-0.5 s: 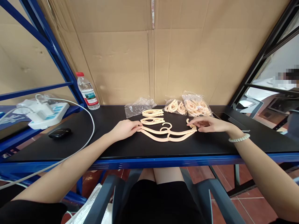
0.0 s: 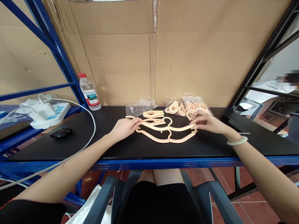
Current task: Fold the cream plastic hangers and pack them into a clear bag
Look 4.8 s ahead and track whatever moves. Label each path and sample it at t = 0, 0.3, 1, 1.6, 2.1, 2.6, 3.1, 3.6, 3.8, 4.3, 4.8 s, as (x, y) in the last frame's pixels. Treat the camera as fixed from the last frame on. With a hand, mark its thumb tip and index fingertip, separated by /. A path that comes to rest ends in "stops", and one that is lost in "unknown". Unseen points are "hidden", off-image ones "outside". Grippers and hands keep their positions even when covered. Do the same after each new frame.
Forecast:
cream folding plastic hanger: (168, 128) (167, 123) (167, 122) (164, 119) (163, 124) (168, 118) (163, 122) stops
left hand: (140, 123)/(142, 122) (138, 119)/(141, 117) (141, 118)/(142, 115) (143, 106)/(142, 105) (147, 111)/(140, 103) (153, 120)/(155, 120) (156, 119)/(151, 113) (160, 122)/(155, 117) (159, 121)/(154, 116) (160, 119)/(157, 115) (162, 121)/(160, 117)
right hand: (193, 128)/(190, 126) (191, 120)/(189, 119) (190, 118)/(189, 114) (179, 106)/(179, 108) (173, 117)/(172, 117) (179, 109)/(180, 112) (170, 119)/(169, 119) (166, 123)/(166, 125) (166, 122)/(166, 126) (165, 123)/(170, 125) (163, 125)/(166, 128)

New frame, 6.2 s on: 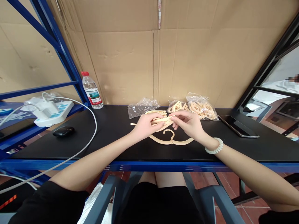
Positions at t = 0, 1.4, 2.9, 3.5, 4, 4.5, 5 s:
cream folding plastic hanger: (162, 122) (155, 118) (158, 119) stops
cream folding plastic hanger: (171, 142) (171, 142) (172, 143) (170, 136) (170, 132) (168, 119) (172, 125)
left hand: (164, 124)/(165, 122) (146, 124)/(147, 119) (153, 140)/(156, 140) (152, 139)/(151, 141) (152, 136)/(151, 137) (152, 129)/(150, 128) (155, 128)/(156, 126)
right hand: (171, 118)/(169, 117) (163, 116)/(163, 118) (188, 132)/(198, 132) unknown

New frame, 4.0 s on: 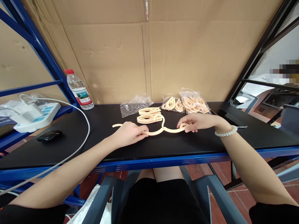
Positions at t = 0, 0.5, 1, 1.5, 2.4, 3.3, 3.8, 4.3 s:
cream folding plastic hanger: (163, 128) (160, 116) (164, 121) (166, 119) (166, 122) (163, 121) (157, 123) (157, 124)
left hand: (146, 134)/(145, 135) (145, 126)/(144, 126) (147, 126)/(149, 123) (147, 124)/(144, 117) (147, 124)/(148, 115) (146, 122)/(149, 119) (147, 122)/(147, 113) (151, 127)/(152, 111)
right hand: (184, 132)/(180, 131) (177, 112)/(178, 113) (164, 122)/(162, 124) (166, 120)/(162, 119) (166, 123)/(162, 123) (167, 119)/(167, 118) (165, 121)/(164, 123) (162, 126)/(162, 131)

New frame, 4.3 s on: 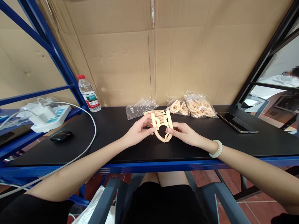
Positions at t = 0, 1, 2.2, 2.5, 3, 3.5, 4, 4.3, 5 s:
cream folding plastic hanger: (162, 127) (163, 126) (161, 133) (162, 128) (162, 129) (159, 115) (153, 113) stops
left hand: (156, 130)/(158, 114) (160, 129)/(162, 127) (163, 130)/(161, 132) (162, 130)/(161, 123) (160, 127)/(162, 120) (155, 121)/(153, 112) (148, 118)/(147, 114) (145, 117)/(145, 114) (134, 113)/(132, 108)
right hand: (168, 129)/(167, 134) (163, 131)/(164, 135) (166, 126)/(166, 125) (169, 123)/(169, 122) (169, 124)/(169, 123) (168, 115)/(170, 114) (161, 109)/(161, 111) (162, 110)/(162, 112) (148, 102)/(149, 102)

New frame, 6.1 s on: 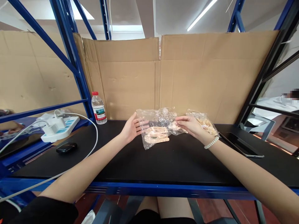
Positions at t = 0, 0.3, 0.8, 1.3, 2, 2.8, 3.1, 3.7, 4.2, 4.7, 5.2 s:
cream folding plastic hanger: (156, 129) (156, 129) (156, 129) (156, 129) (156, 129) (156, 129) (157, 129) (157, 130) (160, 131) (168, 126) (180, 157)
clear plastic bag: (159, 126) (167, 141) (158, 142) (153, 145) (150, 158) (160, 154) (156, 151) (150, 152) (149, 153) (146, 155) (142, 158)
left hand: (136, 112)/(145, 119) (148, 128)/(149, 130) (144, 125)/(144, 129) (138, 125)/(140, 130) (141, 132)/(140, 130) (135, 164)/(151, 160) (126, 158)/(144, 154) (166, 178)/(163, 157) (169, 179)/(165, 158) (165, 176)/(161, 166) (151, 172)/(156, 168)
right hand: (176, 122)/(176, 120) (182, 129)/(180, 127) (179, 130)/(177, 130) (167, 151)/(171, 150) (172, 159)/(174, 163) (172, 125)/(171, 128) (164, 134)/(160, 127) (162, 135)/(163, 131) (167, 131)/(170, 131) (176, 126)/(177, 125) (193, 154)/(193, 154)

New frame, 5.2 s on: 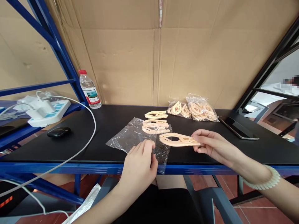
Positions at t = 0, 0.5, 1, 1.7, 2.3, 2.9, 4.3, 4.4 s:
cream folding plastic hanger: (179, 140) (151, 145) (144, 149) (139, 146) (139, 146) (133, 147) (135, 142) (134, 142)
clear plastic bag: (139, 142) (129, 135) (129, 136) (132, 139) (132, 139) (129, 140) (149, 145) (149, 144)
left hand: (149, 154)/(154, 151) (137, 151)/(140, 152) (134, 148)/(136, 149) (127, 158)/(131, 154) (134, 164)/(141, 153) (149, 170)/(146, 152) (143, 177)/(150, 175) (143, 176)/(150, 176)
right hand: (193, 137)/(193, 137) (160, 156)/(158, 151) (155, 158)/(145, 157) (148, 149)/(147, 151) (151, 147)/(157, 153) (147, 159)/(145, 156) (149, 160)/(138, 156) (149, 161)/(139, 157)

